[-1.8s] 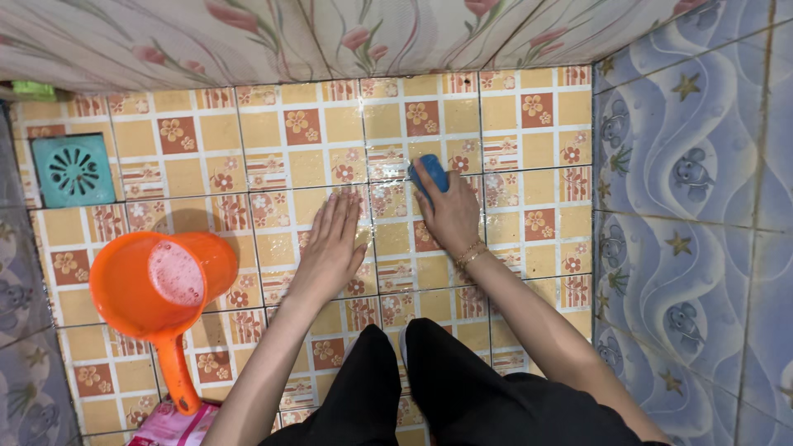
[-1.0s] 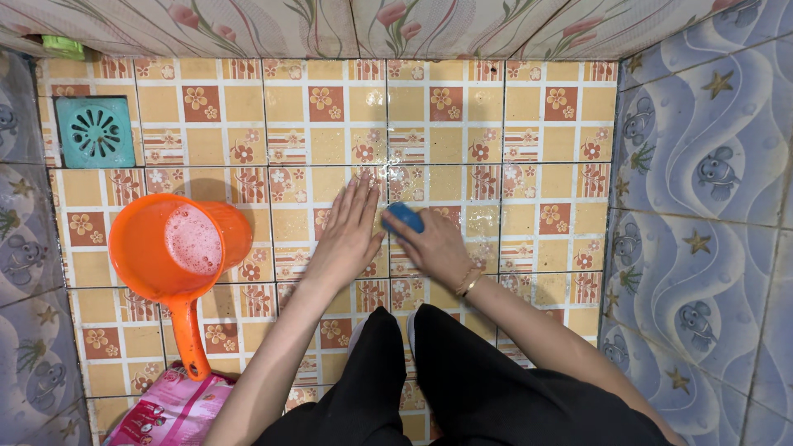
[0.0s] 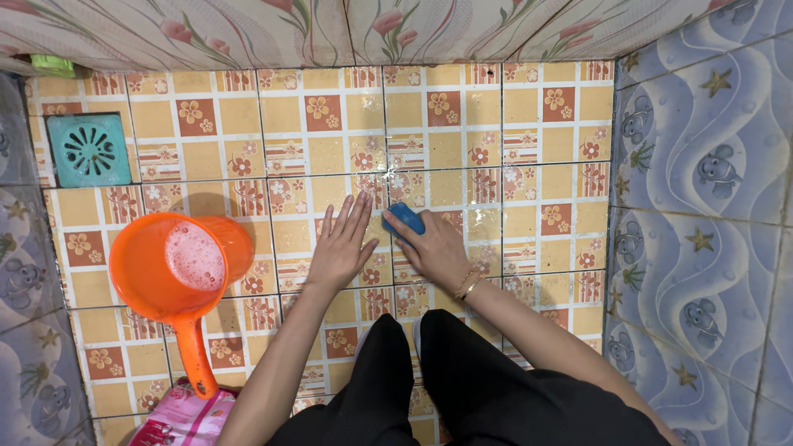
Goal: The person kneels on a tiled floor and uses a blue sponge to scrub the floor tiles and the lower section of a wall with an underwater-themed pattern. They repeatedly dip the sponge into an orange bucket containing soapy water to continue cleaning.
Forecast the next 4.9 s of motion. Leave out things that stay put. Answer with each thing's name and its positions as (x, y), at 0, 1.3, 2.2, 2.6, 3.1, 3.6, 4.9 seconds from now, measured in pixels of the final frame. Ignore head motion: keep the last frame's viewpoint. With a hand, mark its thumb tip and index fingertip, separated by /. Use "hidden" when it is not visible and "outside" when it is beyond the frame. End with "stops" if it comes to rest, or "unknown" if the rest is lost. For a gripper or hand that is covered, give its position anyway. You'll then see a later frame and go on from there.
blue scrubbing sponge: (404, 222) (507, 197) (471, 202) (446, 182) (397, 246) (391, 274) (491, 218)
left hand: (378, 240)/(367, 201) (437, 224)/(432, 183) (425, 223)/(411, 183) (403, 245)/(384, 202) (369, 270)/(343, 232) (364, 273)/(337, 235) (412, 258)/(396, 218)
right hand: (398, 243)/(383, 214) (491, 216)/(495, 183) (456, 221)/(455, 192) (436, 203)/(431, 171) (398, 270)/(377, 252) (393, 290)/(371, 275) (478, 234)/(479, 204)

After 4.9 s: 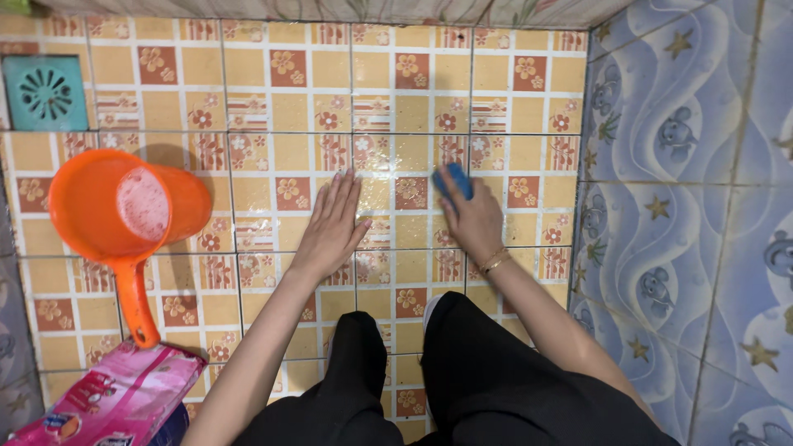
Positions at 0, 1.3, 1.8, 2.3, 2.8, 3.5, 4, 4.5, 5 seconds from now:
blue scrubbing sponge: (454, 183) (447, 226) (486, 175) (477, 145) (537, 125) (516, 162) (501, 158) (532, 166) (543, 183)
left hand: (369, 219)/(356, 177) (402, 215)/(394, 172) (398, 210)/(388, 167) (399, 204)/(389, 165) (414, 199)/(406, 159) (428, 197)/(425, 154) (430, 201)/(423, 158) (424, 206)/(423, 162) (421, 211)/(421, 167)
right hand: (441, 201)/(441, 167) (435, 245)/(433, 214) (468, 189)/(476, 156) (459, 159)/(471, 123) (516, 137)/(538, 102) (496, 177)/(515, 142) (482, 173)/(498, 138) (513, 179)/(532, 148) (517, 189)/(542, 160)

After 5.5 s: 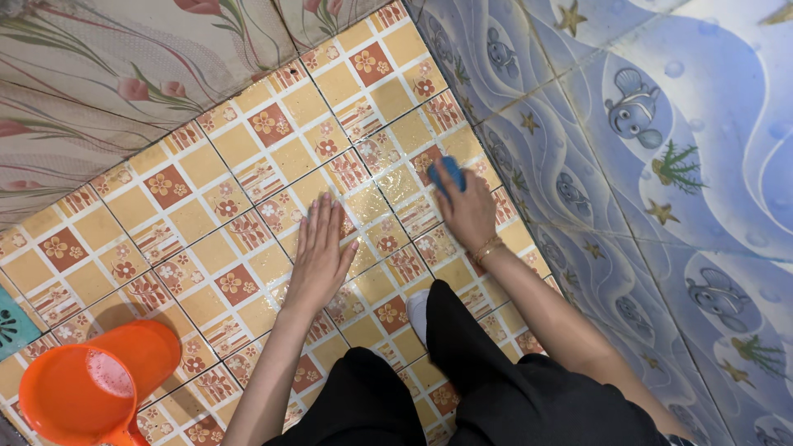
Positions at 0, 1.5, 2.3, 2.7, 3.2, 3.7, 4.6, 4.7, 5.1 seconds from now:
blue scrubbing sponge: (447, 175) (450, 156) (434, 115) (438, 129) (484, 181) (458, 149) (485, 169) (482, 165) (484, 178)
left hand: (355, 240)/(335, 200) (371, 232)/(353, 192) (367, 221)/(346, 182) (376, 223)/(355, 186) (377, 226)/(358, 186) (378, 229)/(359, 189) (388, 231)/(370, 190) (389, 231)/(372, 191) (378, 229)/(361, 188)
right hand: (434, 192)/(433, 160) (441, 178)/(443, 146) (423, 136)/(425, 100) (426, 149)/(428, 112) (466, 197)/(482, 162) (443, 167)/(453, 130) (470, 183)/(479, 153) (466, 180)/(477, 149) (469, 193)/(480, 161)

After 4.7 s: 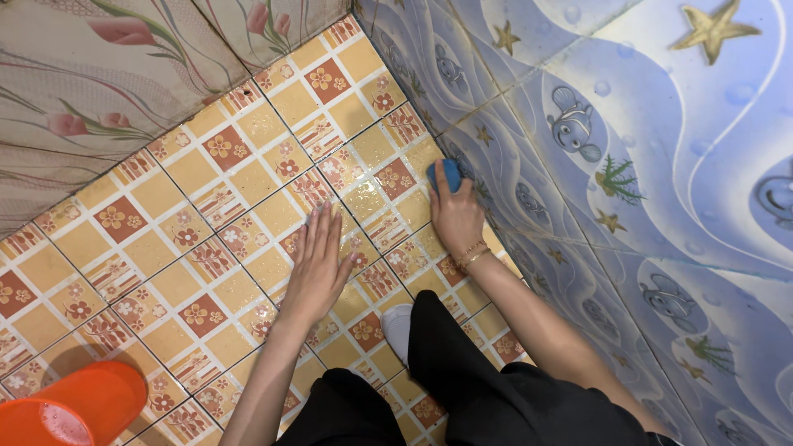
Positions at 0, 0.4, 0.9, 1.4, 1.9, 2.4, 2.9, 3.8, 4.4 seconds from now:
blue scrubbing sponge: (445, 177) (447, 190) (408, 124) (387, 119) (420, 159) (450, 194) (459, 198) (397, 187) (386, 144)
left hand: (355, 252)/(334, 212) (343, 250)/(322, 210) (338, 244)/(319, 208) (335, 243)/(315, 208) (337, 245)/(316, 209) (355, 249)/(335, 209) (355, 253)/(336, 212) (345, 227)/(340, 195) (313, 154)/(297, 120)
right hand: (431, 192)/(438, 161) (434, 205)/(442, 173) (396, 144)/(403, 104) (380, 141)/(379, 102) (412, 179)/(412, 142) (439, 213)/(445, 178) (445, 211)/(458, 180) (391, 204)/(401, 157) (375, 159)/(385, 111)

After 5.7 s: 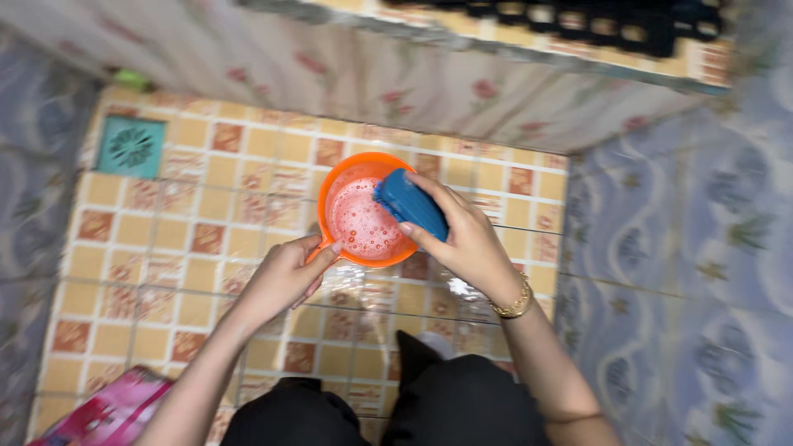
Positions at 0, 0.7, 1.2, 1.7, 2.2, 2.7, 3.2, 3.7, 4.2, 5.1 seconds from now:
blue scrubbing sponge: (413, 207) (397, 213) (386, 219) (394, 202) (387, 209) (394, 164) (484, 117) (379, 175) (368, 169) (489, 211)
orange bucket with a long handle: (369, 211) (391, 208) (405, 214) (403, 214) (400, 213) (377, 197) (369, 192) stops
left hand: (337, 249)/(336, 263) (351, 233)/(347, 255) (366, 235)/(362, 251) (364, 237)/(360, 249) (369, 232)/(361, 249) (348, 222)/(344, 234) (361, 215)/(354, 188) (375, 228)/(352, 174) (387, 239)/(353, 163) (391, 237)/(399, 213)
right hand: (405, 232)/(414, 176) (399, 239)/(402, 197) (393, 241)/(390, 206) (402, 223)/(407, 186) (387, 214)/(397, 182) (392, 181)/(405, 153) (479, 136)/(517, 101) (390, 192)/(384, 161) (366, 182)/(370, 157) (483, 220)/(512, 193)

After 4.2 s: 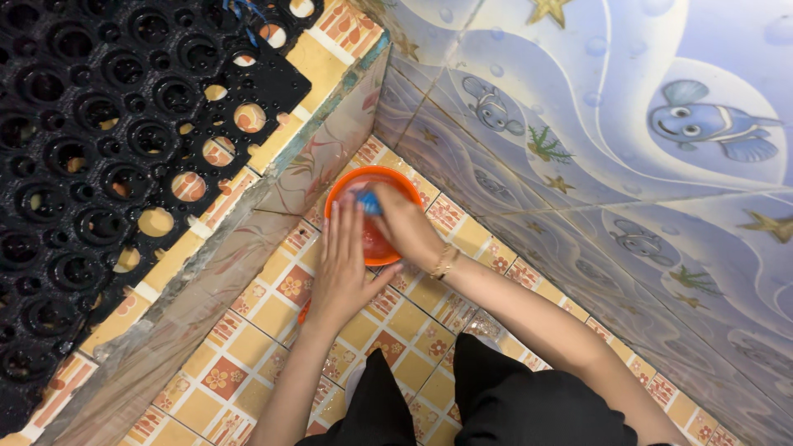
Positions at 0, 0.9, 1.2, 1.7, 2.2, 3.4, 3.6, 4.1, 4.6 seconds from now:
blue scrubbing sponge: (368, 202) (498, 226) (396, 231) (378, 223) (571, 213) (423, 224) (445, 245) (621, 257) (577, 289)
orange bucket with a long handle: (372, 216) (372, 216) (372, 216) (372, 216) (372, 216) (408, 235) (438, 246) (473, 256) (496, 272)
left hand: (400, 266)/(352, 202) (403, 261)/(406, 235) (404, 277)/(406, 261) (366, 257)/(352, 219) (450, 258)/(449, 218) (394, 270)/(377, 264) (422, 284)/(401, 279) (454, 295)/(432, 303) (480, 306)/(455, 312)
right hand: (369, 214)/(367, 190) (493, 237)/(516, 205) (402, 246)/(397, 218) (381, 230)/(389, 202) (568, 238)/(613, 209) (434, 243)/(428, 214) (441, 259)/(451, 235) (616, 279)/(657, 252) (574, 305)/(594, 273)

